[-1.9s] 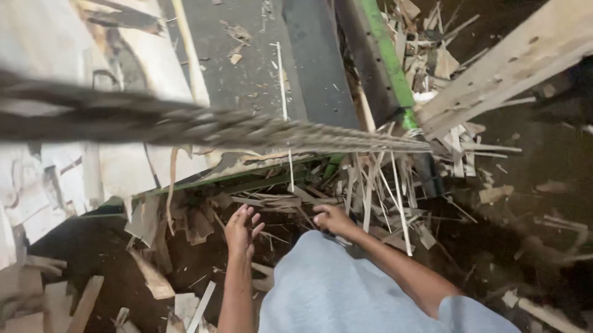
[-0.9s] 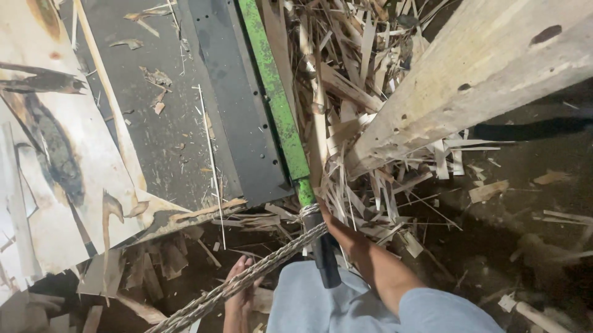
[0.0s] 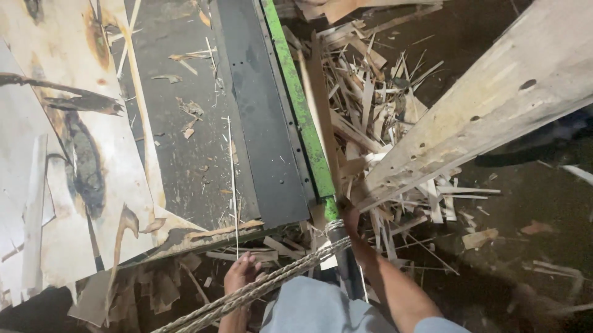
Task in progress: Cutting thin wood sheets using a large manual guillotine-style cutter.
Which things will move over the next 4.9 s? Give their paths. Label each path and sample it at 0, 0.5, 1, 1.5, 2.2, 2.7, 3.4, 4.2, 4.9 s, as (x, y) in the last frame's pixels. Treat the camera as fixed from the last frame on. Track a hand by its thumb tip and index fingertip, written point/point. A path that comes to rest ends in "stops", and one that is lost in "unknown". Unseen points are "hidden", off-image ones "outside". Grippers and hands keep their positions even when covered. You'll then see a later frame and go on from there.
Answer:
green cutter blade arm with black handle: (298, 102) (298, 102) (298, 102) (298, 102) (298, 102) (298, 102) (298, 102) (286, 94) (293, 102)
long pale veneer strip: (322, 203) (322, 203) (323, 145) (323, 139) (318, 124) (328, 94) (212, 111) (257, 138) (277, 142)
narrow bark-edged wood scrap: (324, 120) (341, 144) hidden hidden hidden hidden hidden hidden hidden
left hand: (245, 257)/(248, 253) (259, 214)/(261, 206) (252, 238)/(252, 231) (257, 251)/(257, 245) (250, 252)/(251, 246) (236, 205)/(242, 193) (209, 169)/(221, 171) (263, 209)/(258, 193) (271, 198)/(258, 178)
right hand: (339, 203)/(340, 199) (369, 173)/(365, 170) (324, 237)/(336, 222) (326, 226)/(335, 217) (331, 196)/(333, 196) (348, 141)/(356, 139) (298, 193)/(299, 168) (319, 261)/(334, 227) (327, 268)/(341, 231)

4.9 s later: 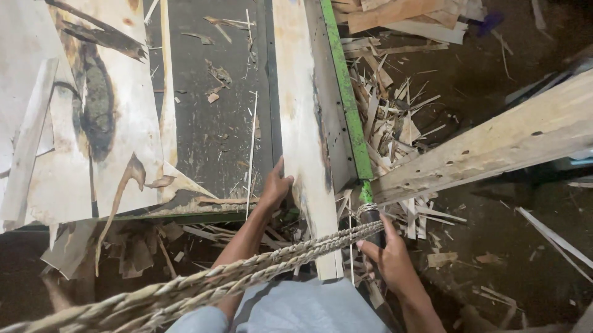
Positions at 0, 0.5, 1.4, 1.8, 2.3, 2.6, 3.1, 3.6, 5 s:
green cutter blade arm with black handle: (346, 88) (345, 99) (343, 106) (335, 114) (334, 118) (333, 117) (334, 124) (337, 122) (349, 116)
left hand: (291, 178)/(280, 156) (303, 161)/(293, 143) (305, 156)/(294, 139) (303, 159)/(294, 141) (304, 159)/(295, 141) (306, 160)/(296, 135) (306, 160)/(295, 135) (307, 164)/(291, 138) (308, 165)/(293, 144)
right hand: (359, 243)/(370, 214) (354, 237)/(364, 210) (354, 231)/(365, 207) (351, 233)/(359, 212) (342, 232)/(350, 215) (345, 233)/(352, 215) (344, 235)/(353, 219) (349, 236)/(358, 216) (326, 170)/(321, 179)

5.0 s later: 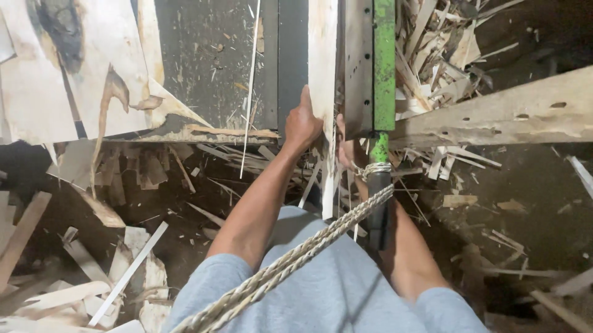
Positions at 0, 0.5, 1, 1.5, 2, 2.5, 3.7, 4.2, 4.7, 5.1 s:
green cutter blade arm with black handle: (385, 51) (385, 51) (385, 51) (385, 51) (385, 51) (385, 51) (385, 51) (389, 40) (363, 45) (367, 30)
long pale veneer strip: (322, 65) (322, 59) (329, 49) (323, 7) (298, 173) (305, 14) (134, 60) (150, 80) (155, 80) (135, 32)
veneer strip with dark bark edge: (350, 120) (345, 125) (354, 174) (447, 60) outside outside stops
left hand: (321, 113)/(304, 84) (318, 113)/(301, 80) (323, 115)/(305, 80) (315, 130)/(301, 98) (293, 141)/(296, 135) (296, 148)/(300, 130) (234, 78)/(234, 79) (242, 78)/(232, 74) (248, 74)/(240, 69) (231, 86)/(226, 79)
right hand: (343, 118)/(336, 127) (345, 123)/(342, 128) (365, 149)/(366, 147) (426, 108)/(433, 99) outside (442, 105)/(439, 85) (399, 148)/(397, 136) (371, 216)/(394, 177) (339, 191)/(355, 177) (346, 205)/(361, 184)

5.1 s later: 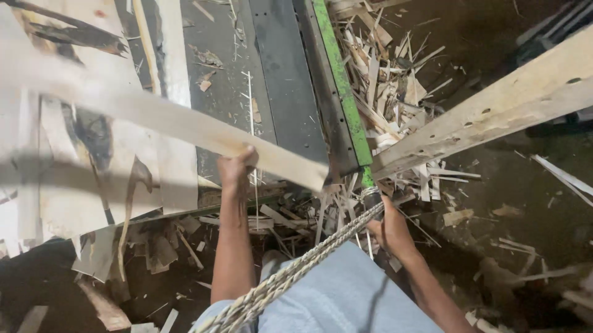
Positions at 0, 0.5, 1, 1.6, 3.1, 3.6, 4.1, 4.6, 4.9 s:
green cutter blade arm with black handle: (343, 83) (343, 73) (347, 70) (347, 78) (343, 88) (336, 95) (351, 72) (329, 56) (329, 56)
long pale veneer strip: (167, 118) (230, 129) (233, 126) (201, 182) (166, 132) (170, 135) (164, 145) (197, 207) (160, 207)
left hand: (245, 144)/(239, 140) (217, 197)/(207, 194) (237, 182)/(213, 162) (169, 200)/(174, 189) (201, 135)/(197, 134) (205, 136)/(203, 135) (202, 154)/(197, 152) (223, 195)/(222, 190) (190, 219)/(188, 217)
right hand: (364, 220)/(371, 199) (366, 214)/(373, 191) (367, 214)/(379, 197) (365, 214)/(379, 199) (369, 216)/(377, 195) (357, 216)/(363, 199) (379, 209)/(380, 207) (345, 209)/(347, 194) (320, 209)/(319, 206)

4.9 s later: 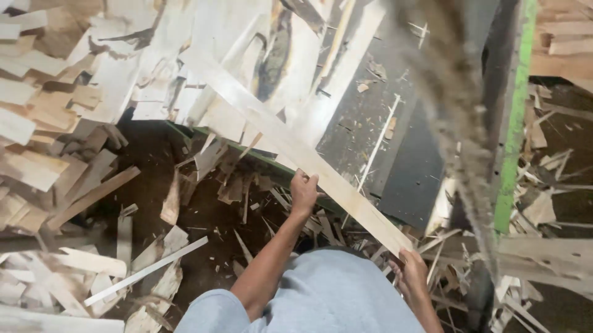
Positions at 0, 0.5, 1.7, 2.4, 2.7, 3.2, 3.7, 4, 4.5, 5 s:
green cutter blade arm with black handle: (517, 120) (517, 120) (517, 120) (517, 120) (517, 120) (517, 120) (546, 143) (540, 144) (513, 154) (505, 156)
long pale veneer strip: (296, 153) (59, 37) hidden hidden hidden hidden hidden hidden hidden hidden
veneer strip with dark bark edge: (338, 72) (338, 72) (360, 80) (359, 67) (387, 94) (437, 132) (455, 145) (451, 153) (453, 162) (453, 159)
left hand: (317, 175)/(314, 174) (177, 141)/(177, 133) (317, 165)/(313, 145) (322, 137)/(317, 126) (349, 157)/(342, 146) (388, 213)/(387, 206) (398, 241)/(398, 218) (401, 244)/(400, 222) (408, 245)/(408, 223) (412, 243)/(411, 220)
right hand: (405, 250)/(401, 247) (248, 173)/(252, 147) (367, 256)/(367, 249) (368, 260)/(366, 267) (372, 271)/(370, 273) (482, 286)/(459, 278) (482, 286)/(490, 274) (488, 287)/(495, 273) (454, 280)/(465, 272) (443, 277)/(455, 274)

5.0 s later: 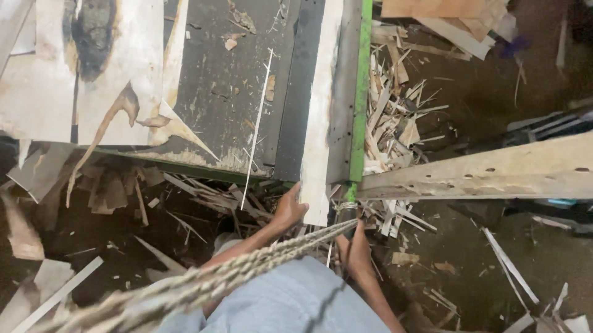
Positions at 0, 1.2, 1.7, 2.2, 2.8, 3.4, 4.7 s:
green cutter blade arm with black handle: (361, 93) (356, 105) (364, 95) (366, 91) (372, 91) (364, 88) (360, 88)
veneer strip with dark bark edge: (321, 106) (322, 104) (323, 92) (312, 89) (286, 98) (210, 101) (178, 133)
left hand: (306, 204)/(300, 181) (314, 176)/(306, 152) (315, 169)/(308, 152) (295, 168)/(294, 158) (258, 176)/(256, 164) (190, 157)/(187, 152) (115, 158)/(113, 152)
right hand: (334, 233)/(344, 224) (335, 231)/(350, 216) (339, 231)/(354, 213) (340, 233)/(357, 214) (346, 235)/(364, 215) (349, 236)/(361, 215) (245, 178)/(252, 165)

